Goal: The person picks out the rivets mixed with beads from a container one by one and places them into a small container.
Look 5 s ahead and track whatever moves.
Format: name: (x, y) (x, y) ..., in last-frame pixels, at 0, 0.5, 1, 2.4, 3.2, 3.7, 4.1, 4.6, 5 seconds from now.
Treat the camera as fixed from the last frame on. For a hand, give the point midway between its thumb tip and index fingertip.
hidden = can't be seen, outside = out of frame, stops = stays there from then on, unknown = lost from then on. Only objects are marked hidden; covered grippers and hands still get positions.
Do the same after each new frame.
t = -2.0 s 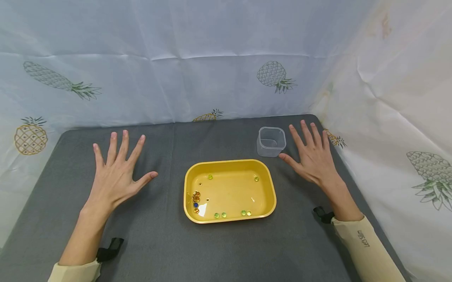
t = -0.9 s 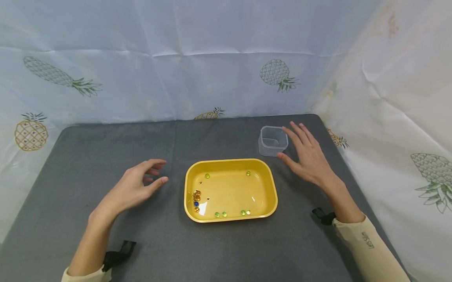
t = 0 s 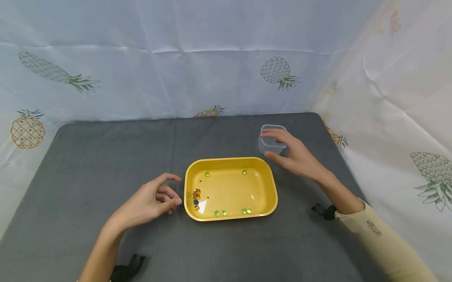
right hand: (265, 146) (245, 152) (229, 163) (205, 185) (202, 197) (205, 198) stops

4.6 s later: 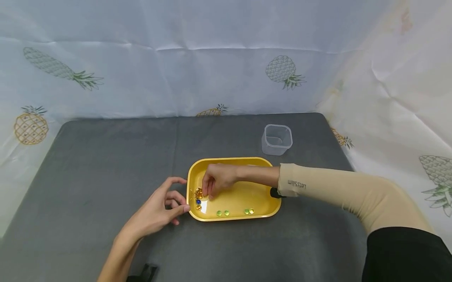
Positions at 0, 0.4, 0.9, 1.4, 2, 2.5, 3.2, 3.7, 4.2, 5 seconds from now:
small metal rivet: hidden hidden hidden hidden (204, 183) (211, 168) (237, 149) (253, 145) (266, 140) (274, 134)
right hand: (207, 200) (208, 200) (208, 199) (205, 196) (204, 185) (212, 169) (240, 151) (257, 145) (269, 139) (277, 135)

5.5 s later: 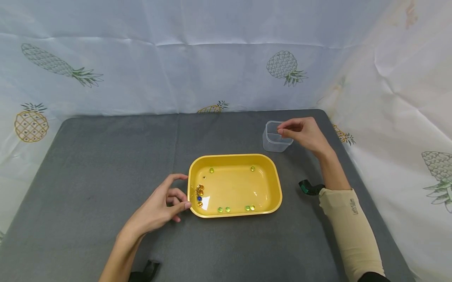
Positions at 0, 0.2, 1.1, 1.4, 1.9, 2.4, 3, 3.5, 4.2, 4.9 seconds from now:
right hand: (280, 131) (280, 131) (279, 132) (278, 132) (279, 132) (279, 131) (277, 129) (268, 128) (250, 132) (231, 141)

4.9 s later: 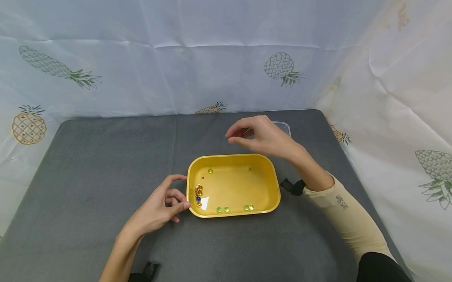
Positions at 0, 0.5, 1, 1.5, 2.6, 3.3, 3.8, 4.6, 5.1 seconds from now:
right hand: (229, 142) (221, 146) (210, 154) (203, 163) (196, 183) (197, 184) (198, 182) stops

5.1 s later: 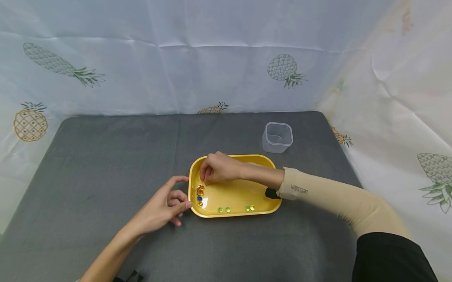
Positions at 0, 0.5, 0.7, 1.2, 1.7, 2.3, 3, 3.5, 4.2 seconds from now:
small metal rivet: hidden (202, 175) (203, 172) (206, 164) (217, 151) (232, 142) (253, 133) (263, 131) (271, 130)
right hand: (202, 183) (203, 177) (203, 174) (206, 165) (218, 153) (234, 142) (256, 133) (266, 131) (273, 129)

